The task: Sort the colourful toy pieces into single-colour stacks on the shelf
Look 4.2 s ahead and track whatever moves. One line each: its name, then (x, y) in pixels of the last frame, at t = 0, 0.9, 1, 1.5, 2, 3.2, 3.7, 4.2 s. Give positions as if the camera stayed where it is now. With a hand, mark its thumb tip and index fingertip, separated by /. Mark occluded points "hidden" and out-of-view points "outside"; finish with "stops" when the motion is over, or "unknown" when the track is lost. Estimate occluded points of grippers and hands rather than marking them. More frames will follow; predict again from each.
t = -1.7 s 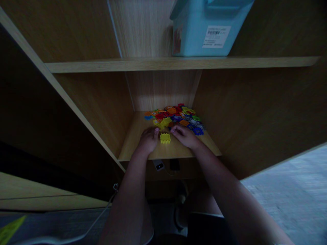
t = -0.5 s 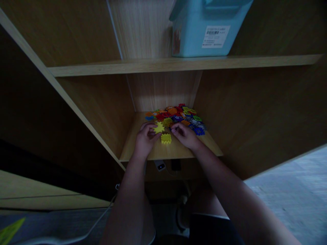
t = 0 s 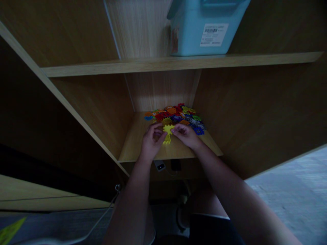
left hand: (166, 134)/(163, 126) (162, 133)/(162, 131) (162, 133)/(162, 131) (164, 134)/(163, 132) (165, 134)/(163, 132) (160, 129)/(158, 128) (164, 131)/(160, 128) (158, 131)/(156, 125)
right hand: (172, 131)/(174, 132) (170, 134)/(172, 129) (170, 134)/(172, 129) (171, 133)/(171, 130) (169, 134)/(171, 132) (167, 140)/(169, 125) (168, 137)/(167, 126) (167, 137)/(169, 128)

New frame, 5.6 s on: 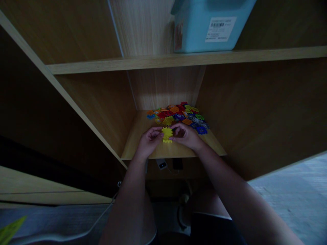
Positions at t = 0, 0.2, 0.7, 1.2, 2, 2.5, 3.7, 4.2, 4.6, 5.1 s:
yellow gear-shaped toy piece: (169, 120) (169, 120) (169, 120) (169, 120) (169, 120) (169, 120) (160, 124) (165, 129) (167, 130) (167, 134)
left hand: (164, 134)/(162, 129) (162, 134)/(159, 128) (167, 144)/(165, 132) (166, 143)/(165, 132) (164, 138)/(163, 131) (161, 137)/(162, 131) (158, 126)/(157, 127) (163, 130)/(161, 126) (165, 131)/(163, 128) (166, 140)/(162, 128)
right hand: (170, 139)/(171, 130) (171, 138)/(172, 130) (171, 141)/(170, 132) (171, 141)/(170, 132) (179, 124)/(175, 126) (176, 127)/(172, 126) (171, 137)/(162, 132) (169, 136)/(169, 133) (170, 137)/(173, 131) (171, 138)/(174, 131)

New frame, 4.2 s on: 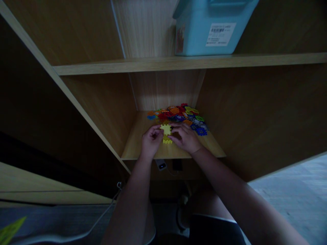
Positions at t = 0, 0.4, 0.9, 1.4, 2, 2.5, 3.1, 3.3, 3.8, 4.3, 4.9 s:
yellow gear-shaped toy piece: (166, 129) (167, 130) (167, 135) (167, 136) stops
yellow gear-shaped toy piece: (167, 122) (167, 122) (167, 122) (167, 122) (167, 122) (167, 122) (167, 122) (166, 123) (165, 120) (160, 127) (165, 131)
left hand: (163, 131)/(161, 127) (165, 132)/(163, 129) (166, 141)/(162, 129) (167, 143)/(164, 130) (166, 142)/(164, 131) (166, 142)/(164, 131) (156, 129)/(160, 129) (156, 129)/(160, 130) (157, 128)/(158, 129) (157, 130)/(153, 125) (163, 134)/(160, 128)
right hand: (169, 137)/(170, 134) (170, 138)/(173, 132) (171, 139)/(174, 132) (171, 141)/(173, 134) (171, 141)/(172, 134) (171, 140)/(173, 133) (177, 134)/(170, 130) (176, 134)/(167, 130) (176, 135)/(166, 125) (168, 144)/(162, 138) (168, 140)/(170, 136)

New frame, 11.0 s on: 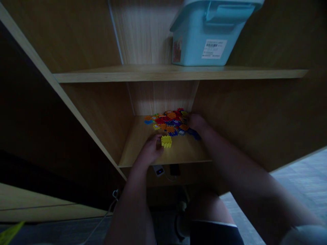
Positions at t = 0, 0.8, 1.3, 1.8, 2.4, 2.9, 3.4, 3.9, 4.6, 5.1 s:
yellow gear-shaped toy piece: hidden hidden hidden hidden (158, 136) (172, 125) (173, 134) (175, 128) (163, 135) (169, 135)
yellow gear-shaped toy piece: hidden hidden hidden hidden (152, 128) (145, 133) (150, 140) stops
left hand: (162, 147)/(163, 137) (162, 148)/(164, 137) (162, 147)/(164, 137) (161, 149)/(163, 136) (149, 131)/(157, 130) (148, 132)/(149, 136) (148, 139)/(146, 134) (147, 135)/(148, 134) (160, 137)/(157, 133) (162, 139)/(158, 132)

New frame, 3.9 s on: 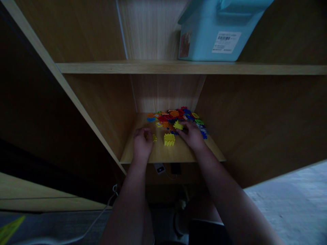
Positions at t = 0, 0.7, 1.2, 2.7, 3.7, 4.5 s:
yellow gear-shaped toy piece: (178, 126) (166, 133) (172, 133) (170, 136) stops
left hand: (150, 132)/(151, 131) (162, 135)/(159, 130) (165, 137)/(160, 129) (168, 143)/(165, 132) (160, 139)/(162, 132) (151, 136)/(152, 133)
right hand: (177, 130)/(179, 125) (168, 141)/(172, 135) (174, 139)/(179, 130) (172, 142)/(174, 134) (178, 136)/(177, 133) (177, 136)/(176, 133)

